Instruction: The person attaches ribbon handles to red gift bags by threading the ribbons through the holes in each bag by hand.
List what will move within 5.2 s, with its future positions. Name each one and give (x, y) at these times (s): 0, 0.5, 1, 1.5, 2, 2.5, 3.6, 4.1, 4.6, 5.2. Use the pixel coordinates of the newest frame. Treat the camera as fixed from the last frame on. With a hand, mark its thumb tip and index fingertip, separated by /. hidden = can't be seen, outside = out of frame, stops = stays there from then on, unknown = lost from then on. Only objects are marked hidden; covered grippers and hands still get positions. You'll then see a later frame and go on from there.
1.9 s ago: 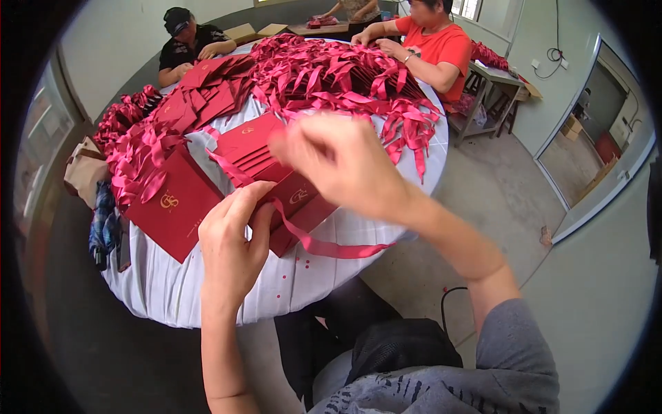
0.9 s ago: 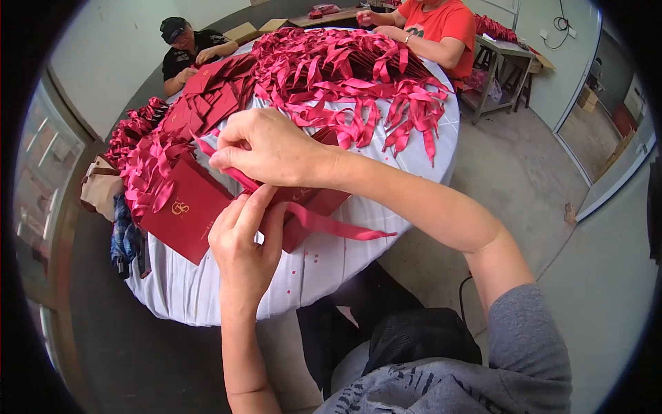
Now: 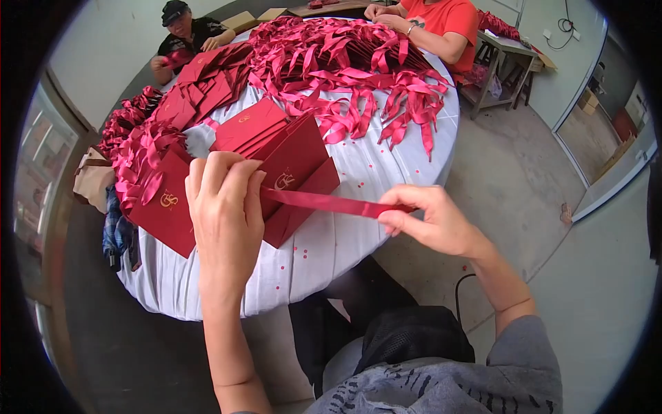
red gift bag with gold logo: (292, 181) (296, 180) (296, 196) (296, 207) (303, 201) (317, 209) (306, 231) (301, 229) (302, 220) (323, 208)
pink satin ribbon: (326, 203) (342, 162) (310, 218) (306, 220) (333, 225) (350, 223) (315, 121) (313, 134) (300, 154) (312, 162)
left hand: (257, 173)/(257, 163) (263, 157)/(270, 135) (278, 162)/(283, 147) (289, 170)/(292, 156) (300, 176)/(306, 154) (315, 196)/(311, 187) (293, 200)/(285, 202) (290, 221)/(277, 215) (293, 223)/(284, 218) (310, 222)/(304, 214)
right hand: (384, 217)/(380, 214) (420, 158)/(421, 147) (323, 166)/(329, 172) (315, 173)/(326, 185) (315, 173)/(323, 178) (335, 177)/(337, 169) (297, 55)/(302, 62) (307, 59)/(298, 76) (288, 156)/(290, 171) (307, 138)/(300, 140)

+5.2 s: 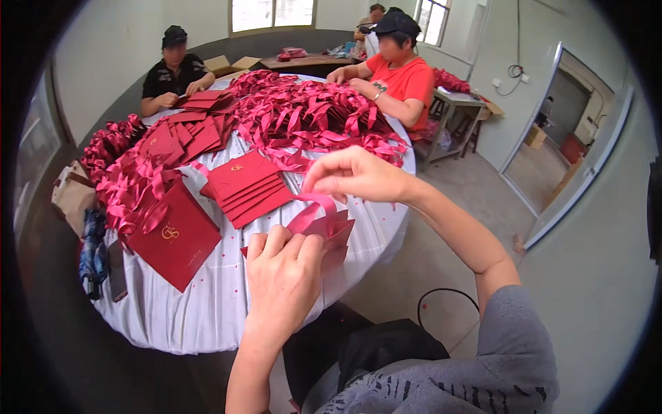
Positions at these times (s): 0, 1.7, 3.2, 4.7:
red gift bag with gold logo: (328, 243) (326, 229) (322, 243) (278, 224)
pink satin ribbon: (313, 209) (294, 202) (278, 195) (221, 180)
left hand: (316, 255)/(314, 248) (320, 234)/(315, 230) (306, 233)/(297, 231) (229, 205)/(229, 183)
right hand: (317, 190)/(308, 191) (297, 195)/(288, 200) (264, 181)/(266, 180) (309, 221)/(321, 215)

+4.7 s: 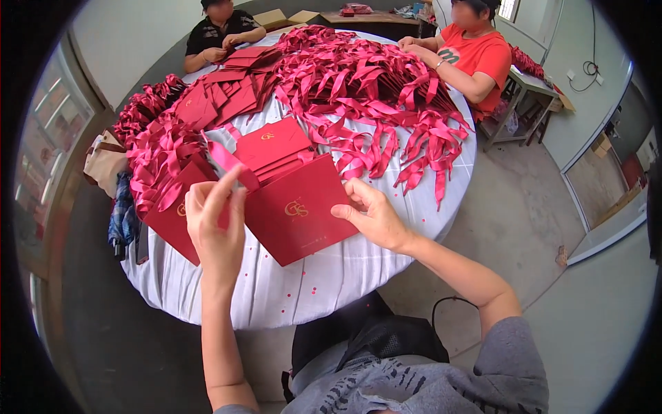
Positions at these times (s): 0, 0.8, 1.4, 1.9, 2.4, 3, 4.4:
red gift bag with gold logo: (298, 210) (286, 244) (281, 213) (285, 213) (282, 212) (277, 218) (292, 199)
pink satin ribbon: (230, 164) (273, 209) (236, 193) (239, 193) (242, 191) (243, 196) (251, 172)
pink satin ribbon: hidden hidden hidden (395, 202) (396, 192) (409, 174) (398, 165)
left hand: (238, 191)/(238, 167) (253, 239)/(252, 230) (241, 218)/(235, 215) (243, 224)/(240, 217) (250, 223)/(246, 215) (251, 227)/(247, 220) (253, 200)/(254, 195)
right hand: (333, 211)/(348, 205) (305, 231)/(293, 219) (375, 188)/(380, 182) (408, 210)/(395, 199) (393, 191)/(402, 183) (407, 163)/(411, 164) (392, 132)/(390, 129)

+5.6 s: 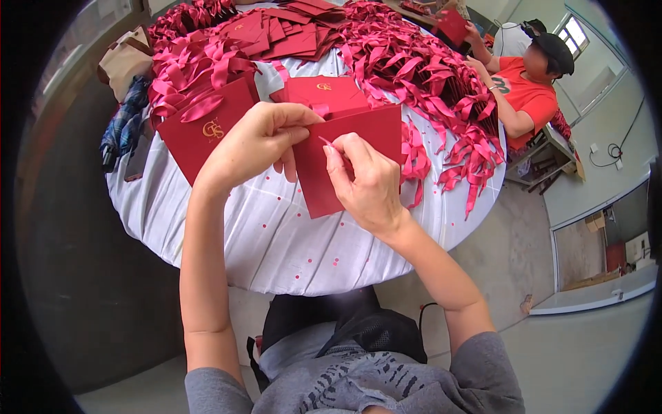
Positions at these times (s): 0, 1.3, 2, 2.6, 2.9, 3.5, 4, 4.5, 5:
red gift bag with gold logo: (336, 160) (345, 184) (368, 186) (385, 176) (384, 175) (381, 165) (386, 168) (370, 157) (381, 175)
pink satin ribbon: (321, 110) (341, 121) hidden hidden hidden (332, 115) (357, 117) (377, 119) (390, 124)
pink satin ribbon: (327, 144) (344, 149) (340, 203) (347, 202) (344, 198) (347, 185) (383, 207) (375, 203) (432, 194)
left hand: (305, 135)/(319, 127) (323, 164)/(337, 132) (331, 167)/(336, 153) (340, 180)/(355, 164) (340, 178)/(352, 162) (337, 160)/(340, 143) (369, 148)/(374, 132) (348, 140)/(360, 127) (361, 146)/(376, 131)
right hand: (330, 149)/(338, 151) (350, 156)/(363, 137) (342, 144)/(340, 144) (315, 57)/(316, 60) (316, 46)/(315, 50) (358, 209)/(354, 208) (411, 235)/(406, 229) (407, 234)/(405, 224) (476, 211)/(472, 204)

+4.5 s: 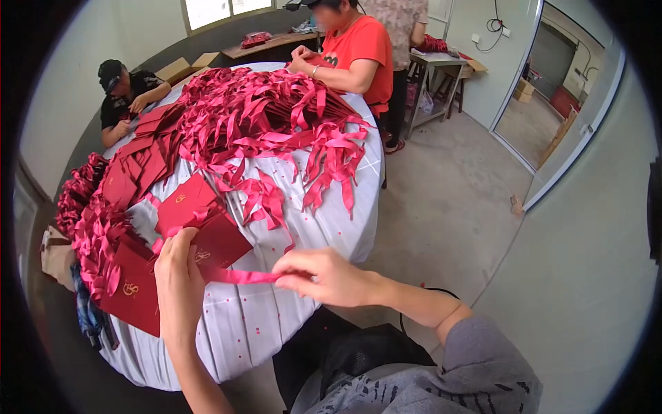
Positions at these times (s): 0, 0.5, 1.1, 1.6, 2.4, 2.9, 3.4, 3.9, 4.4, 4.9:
red gift bag with gold logo: (214, 246) (225, 256) (211, 268) (211, 272) (223, 262) (227, 259) (232, 267) (234, 265) (235, 259) (239, 255)
pink satin ribbon: (199, 215) (204, 215) (204, 215) (203, 216) (179, 248) (183, 249) hidden hidden hidden hidden
pink satin ribbon: (240, 276) (245, 255) (229, 294) (234, 289) (256, 285) (256, 287) (251, 281) (253, 273) (216, 219) (220, 208)
left hand: (190, 248)/(191, 232) (198, 247)/(197, 229) (195, 246)/(197, 234) (197, 252)/(199, 237) (214, 256)/(215, 239) (215, 256)/(214, 240) (225, 266)/(218, 249) (223, 259)/(216, 252) (222, 262)/(218, 258) (235, 264)/(224, 259)
right hand: (282, 282)/(276, 274) (293, 238)/(289, 234) (225, 255)/(225, 266) (217, 253)/(229, 262) (230, 245)/(241, 256) (235, 250)/(237, 253) (240, 249)/(234, 233) (227, 240)/(238, 232) (193, 184)/(202, 190) (198, 157)/(204, 162)

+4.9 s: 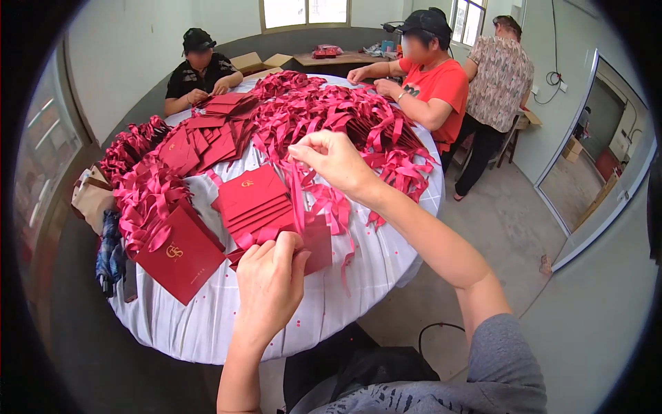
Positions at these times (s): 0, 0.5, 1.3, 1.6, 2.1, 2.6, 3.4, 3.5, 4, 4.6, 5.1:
red gift bag with gold logo: (310, 248) (310, 250) (313, 249) (314, 249) (314, 252) (294, 259) (294, 281) stops
pink satin ribbon: (297, 202) (281, 223) (288, 218) (289, 229) (294, 225) (284, 248) (285, 257) (286, 256) (281, 244) stops
left hand: (303, 256)/(296, 249) (303, 253)/(300, 247) (305, 253)/(302, 248) (307, 256)/(301, 255) (310, 255)/(303, 252) (229, 240)/(215, 221) (257, 220)/(254, 219) (256, 218)/(252, 219) (242, 215)/(242, 214) (229, 212)/(224, 214) (223, 208)/(216, 205)
right hand: (290, 150)/(292, 156) (294, 212)/(291, 231) (297, 165)/(290, 170) (293, 159)/(288, 166) (291, 202)/(281, 208) (320, 184)/(310, 210) (296, 206)/(295, 204) (296, 207)/(294, 205) (293, 212)/(290, 209) (301, 217)/(294, 213) (303, 215)/(294, 212)

